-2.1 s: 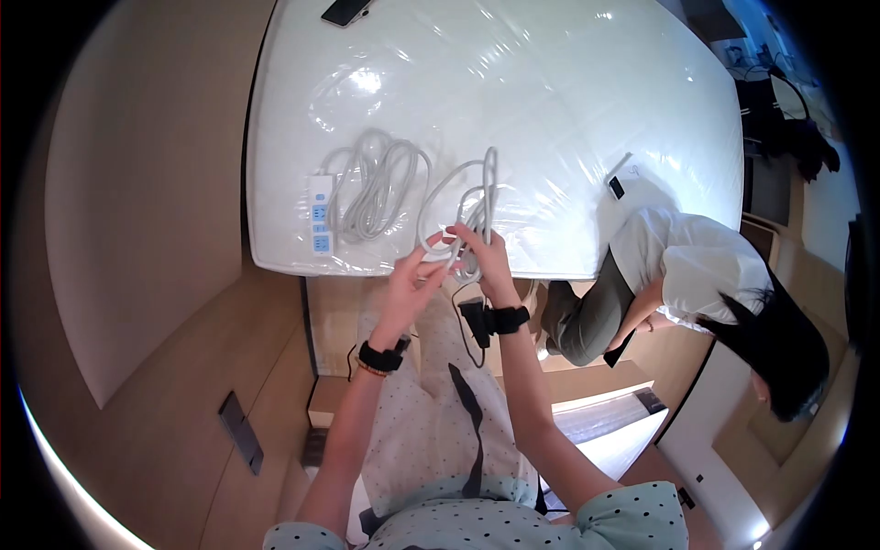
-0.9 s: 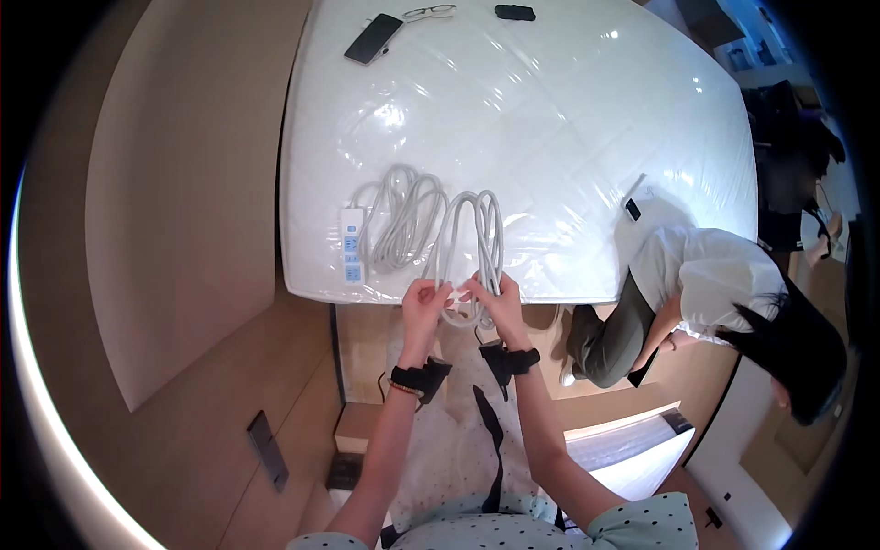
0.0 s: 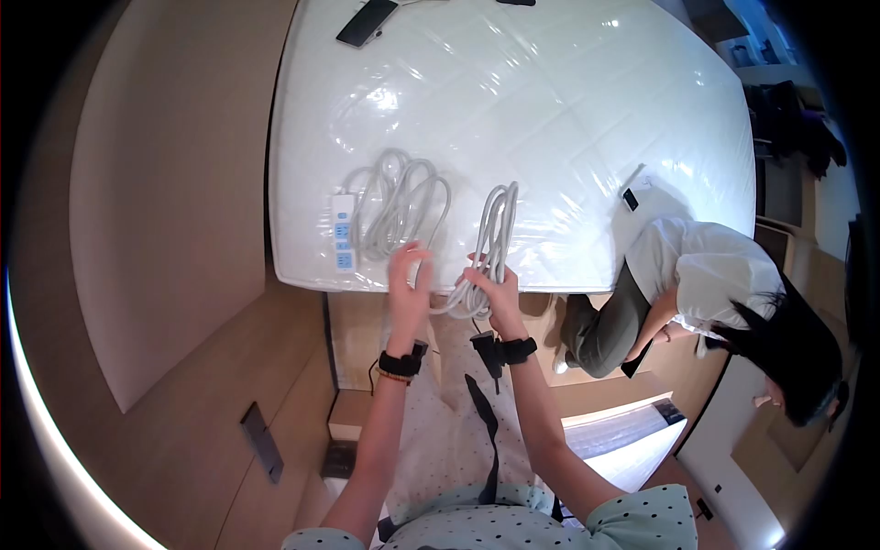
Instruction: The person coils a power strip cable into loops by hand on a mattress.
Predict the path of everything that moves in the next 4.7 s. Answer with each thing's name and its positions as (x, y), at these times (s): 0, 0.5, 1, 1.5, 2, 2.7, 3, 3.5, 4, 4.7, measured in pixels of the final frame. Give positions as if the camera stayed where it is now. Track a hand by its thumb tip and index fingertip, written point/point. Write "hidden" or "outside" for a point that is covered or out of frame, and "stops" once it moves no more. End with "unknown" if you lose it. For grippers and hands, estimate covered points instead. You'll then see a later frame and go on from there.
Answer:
light grey power cable: (492, 247) (522, 254) (486, 255) (521, 259) (522, 268) (479, 237) (467, 248) (490, 268) (485, 253) (447, 253)
left hand: (428, 266)/(422, 248) (423, 241)/(425, 243) (465, 309)/(465, 298) (423, 251)/(410, 231) (454, 242)/(454, 257) (460, 258)/(470, 259) (451, 272)/(447, 262) (434, 267)/(435, 265) (441, 281)/(449, 266) (387, 290)/(395, 277)
right hand: (468, 270)/(471, 260) (498, 283)/(501, 263) (473, 280)/(468, 260) (499, 281)/(494, 268) (503, 319)/(497, 294) (468, 268)/(472, 253) (449, 276)/(456, 265) (476, 291)/(473, 273) (487, 265)/(476, 255) (430, 281)/(435, 264)

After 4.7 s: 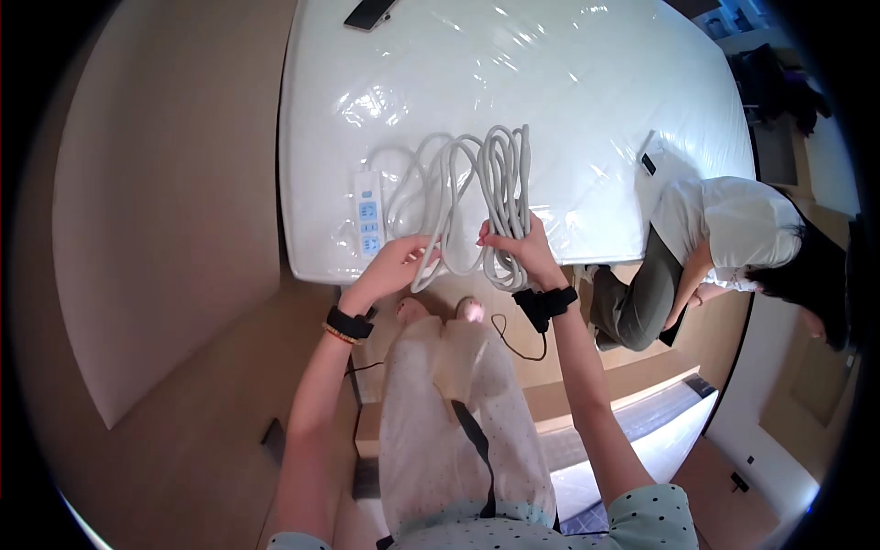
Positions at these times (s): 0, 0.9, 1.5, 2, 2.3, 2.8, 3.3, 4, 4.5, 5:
light grey power cable: (502, 206) (516, 185) (498, 221) (494, 225) (500, 223) (490, 233) (500, 228) (499, 227) (485, 235) (480, 226)
left hand: (438, 255)/(443, 244) (407, 200)/(406, 197) (449, 247)/(449, 226) (434, 254)/(440, 229) (460, 246)/(457, 219) (483, 255)/(482, 225) (422, 241)/(416, 229) (448, 228)/(432, 219) (449, 237)/(460, 223) (500, 255)/(475, 214)
right hand: (487, 239)/(490, 220) (509, 203)/(507, 190) (504, 218)/(488, 211) (483, 232)/(482, 217) (492, 239)/(487, 217) (488, 236)/(470, 224) (494, 229)/(484, 233) (493, 233)/(484, 239) (482, 240)/(475, 223) (482, 220)/(472, 217)

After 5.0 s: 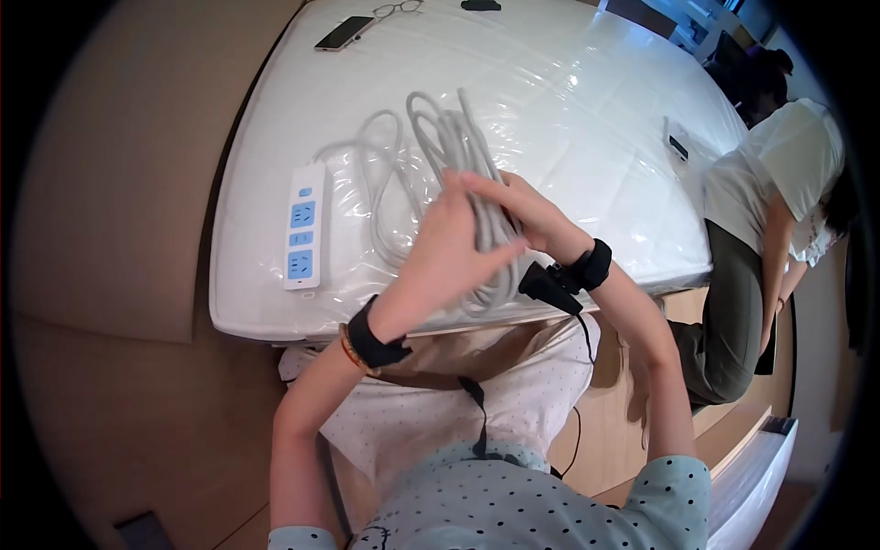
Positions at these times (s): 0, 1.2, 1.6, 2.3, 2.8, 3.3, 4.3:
light grey power cable: (470, 199) (480, 194) (477, 170) (511, 186) (474, 185) (476, 182) (419, 180)
white power strip with blue sockets: (303, 225) (303, 225) (303, 225) (303, 225) (303, 225) (339, 203) (380, 187)
left hand: (517, 244)/(461, 186) (390, 212)/(415, 227) (406, 212)/(429, 233) (376, 213)/(374, 197) (437, 243)/(431, 198) (348, 226)/(323, 230) (429, 228)/(391, 171)
right hand: (470, 179)/(458, 197) (480, 194)/(447, 190) (470, 189)/(440, 179) (494, 198)/(485, 192) (460, 189)/(454, 188) (460, 180)/(449, 176) (417, 174)/(440, 128)

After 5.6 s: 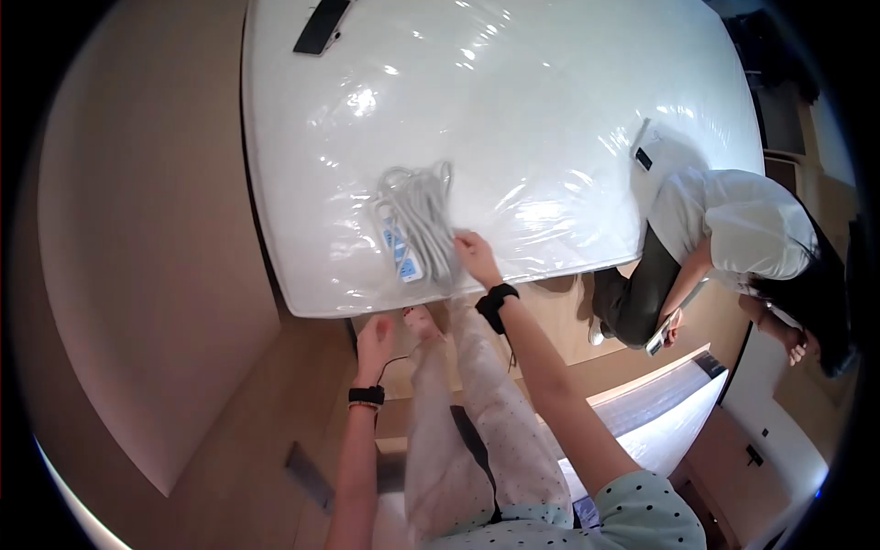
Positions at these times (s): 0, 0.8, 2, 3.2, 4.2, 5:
light grey power cable: (424, 223) (442, 229) (456, 245) (543, 250) (517, 274) (509, 256)
left hand: (389, 327)/(386, 321) (436, 266)/(429, 273) (437, 258)/(454, 250) (504, 263)/(510, 259) (475, 275)/(468, 265) (482, 247)/(482, 244)
right hand: (455, 243)/(454, 234) (548, 244)/(542, 244) (483, 332)/(487, 323) (531, 265)/(532, 288) (507, 325)/(507, 321) (497, 288)/(498, 284)

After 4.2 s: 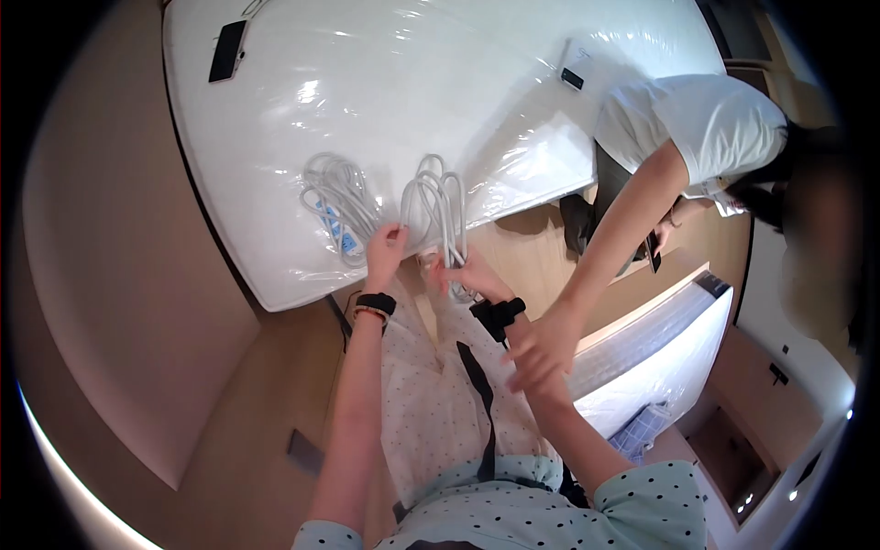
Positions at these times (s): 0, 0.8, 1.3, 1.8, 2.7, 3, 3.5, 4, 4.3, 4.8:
light grey power cable: (443, 223) (431, 207) (438, 208) (435, 200) (440, 197) (445, 196) (410, 201) (428, 198) (453, 198) (447, 202)
left hand: (406, 233)/(400, 226) (402, 205)/(407, 202) (426, 234)/(429, 225) (384, 238)/(376, 230) (355, 240)/(367, 242) (332, 248)/(341, 250) (377, 256)/(381, 238) (390, 256)/(375, 233) (421, 250)/(415, 247) (397, 229)/(411, 229)
right hand: (436, 275)/(436, 271) (421, 241)/(424, 237) (422, 230)/(436, 231) (423, 223)/(429, 223) (435, 222)/(439, 221) (437, 220)/(438, 221) (401, 227)/(409, 210) (414, 216)/(414, 214) (434, 221)/(422, 211) (431, 224)/(428, 222)

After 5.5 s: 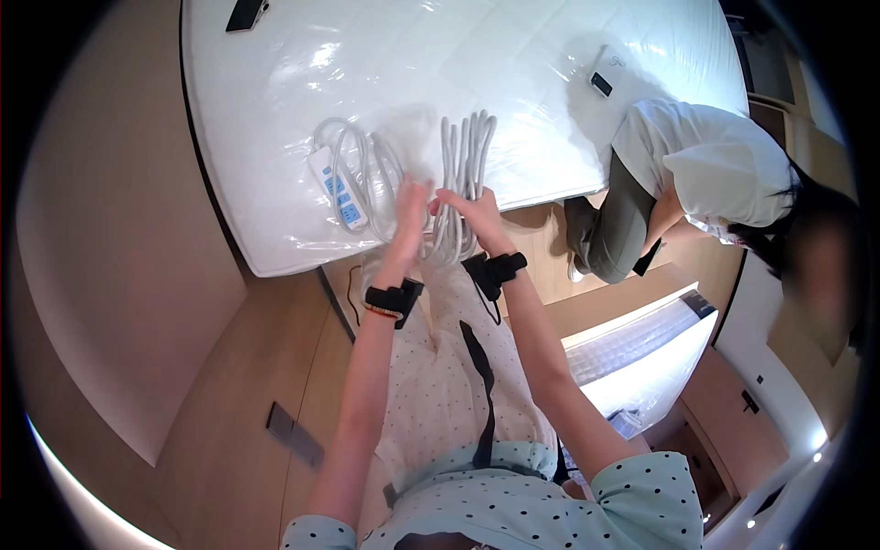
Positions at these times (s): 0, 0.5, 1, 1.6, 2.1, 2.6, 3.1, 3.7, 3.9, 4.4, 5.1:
light grey power cable: (459, 186) (494, 180) (494, 183) (522, 181) (515, 182) (508, 183) (489, 176) (452, 172) (452, 173) (468, 167) (458, 155)
left hand: (419, 184)/(416, 175) (392, 192)/(400, 205) (401, 201)/(398, 182) (314, 192)/(302, 177) (395, 188)/(382, 186) (431, 182)/(386, 170) (413, 198)/(418, 183) (422, 159)/(450, 169) (406, 164)/(439, 166) (408, 170)/(389, 166) (404, 154)/(425, 164)
right hand: (443, 193)/(443, 195) (472, 190)/(472, 196) (472, 197)/(466, 204) (503, 192)/(499, 200) (496, 193)/(492, 200) (489, 196)/(488, 199) (471, 194)/(472, 191) (437, 191)/(445, 168) (435, 193)/(444, 166) (448, 182)/(453, 173) (443, 169)/(444, 160)

